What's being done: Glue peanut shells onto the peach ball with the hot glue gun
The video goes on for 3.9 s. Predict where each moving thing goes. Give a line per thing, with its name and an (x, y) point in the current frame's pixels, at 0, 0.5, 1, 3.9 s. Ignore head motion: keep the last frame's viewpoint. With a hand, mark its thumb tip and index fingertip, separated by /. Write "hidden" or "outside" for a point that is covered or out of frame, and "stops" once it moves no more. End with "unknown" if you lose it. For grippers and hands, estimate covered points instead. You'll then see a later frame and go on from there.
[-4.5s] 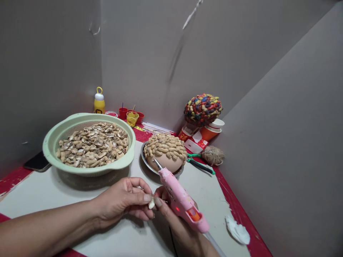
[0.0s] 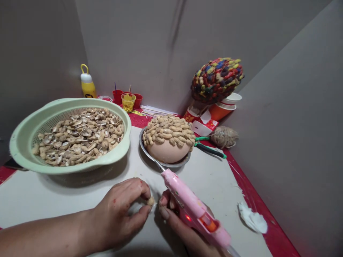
pink hot glue gun: (192, 206) (187, 204) hidden (173, 216)
peanut shell half: (151, 201) (153, 204) (142, 183) (142, 185)
left hand: (147, 202)/(150, 204) (149, 206)/(150, 207) (144, 185)/(139, 179) (143, 187)/(138, 174)

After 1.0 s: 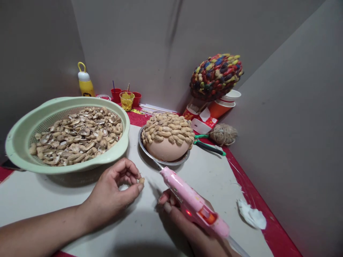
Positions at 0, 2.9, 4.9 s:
left hand: (143, 183)/(138, 178) (142, 186)/(137, 172) (141, 181)/(134, 167)

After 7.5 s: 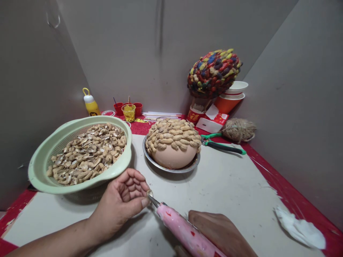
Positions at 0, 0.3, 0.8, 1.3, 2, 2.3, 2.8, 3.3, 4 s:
pink hot glue gun: (188, 234) (188, 234) (186, 233) (186, 233) (187, 233) (188, 231) (190, 234) (243, 184) (220, 180)
peanut shell half: (150, 194) (150, 193) (148, 191) (146, 188) (146, 189) (146, 189) (146, 189) (151, 222) hidden
left hand: (151, 201)/(144, 183) (150, 198)/(143, 182) (148, 195)/(141, 180) (146, 189)/(140, 175) (146, 190)/(140, 175) (145, 190)/(141, 175) (147, 190)/(141, 176) (151, 231)/(144, 204) unknown
right hand: (171, 236)/(192, 242) (174, 234)/(192, 243) (174, 235)/(191, 241) (173, 234)/(195, 244) (174, 233)/(196, 244) (181, 226)/(198, 243) (178, 236)/(199, 247) (222, 188)/(227, 187) (232, 165)/(227, 151)

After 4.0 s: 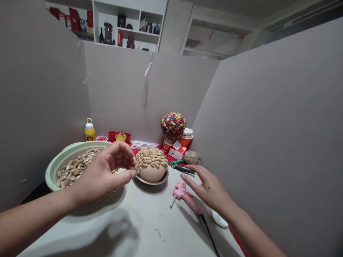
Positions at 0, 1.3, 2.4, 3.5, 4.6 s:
peanut shell half: (137, 170) (155, 155) (156, 158) (151, 159) (151, 161)
left hand: (136, 171)/(133, 162) (150, 160)/(155, 161) (154, 164)/(152, 168) (155, 153)/(155, 145) unknown
right hand: (182, 175)/(182, 169) (155, 150)/(153, 145) (156, 150)/(153, 145) (155, 163)/(153, 160) (154, 163)/(153, 163)

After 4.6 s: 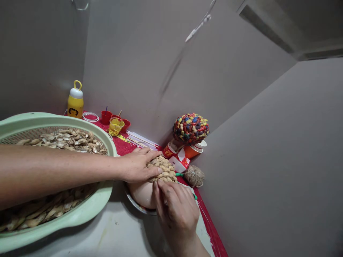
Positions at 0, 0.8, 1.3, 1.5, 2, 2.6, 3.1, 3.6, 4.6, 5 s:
peanut shell half: (154, 180) (159, 184) (157, 184) (156, 183) (160, 184) stops
right hand: (159, 186)/(156, 186) (164, 192)/(163, 188) (161, 191)/(158, 191) (159, 190)/(156, 193) (163, 192)/(162, 191) (162, 194)/(162, 191) (162, 192)/(161, 189) (161, 190)/(161, 187) (166, 195)/(162, 191) (166, 196)/(162, 190)

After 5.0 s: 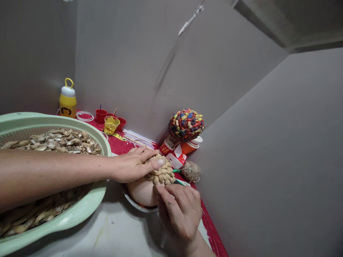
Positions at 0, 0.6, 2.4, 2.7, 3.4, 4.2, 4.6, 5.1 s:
peach ball partly covered in peanut shells: (149, 181) (149, 181) (149, 181) (149, 181) (154, 186) (150, 182) (148, 180) (150, 177)
left hand: (166, 162)/(158, 152) (174, 157)/(159, 143) (124, 202)/(110, 174) (148, 192)/(124, 157) (147, 199)/(130, 154) unknown
right hand: (162, 193)/(158, 188) (174, 206)/(173, 198) (200, 197)/(192, 181) unknown

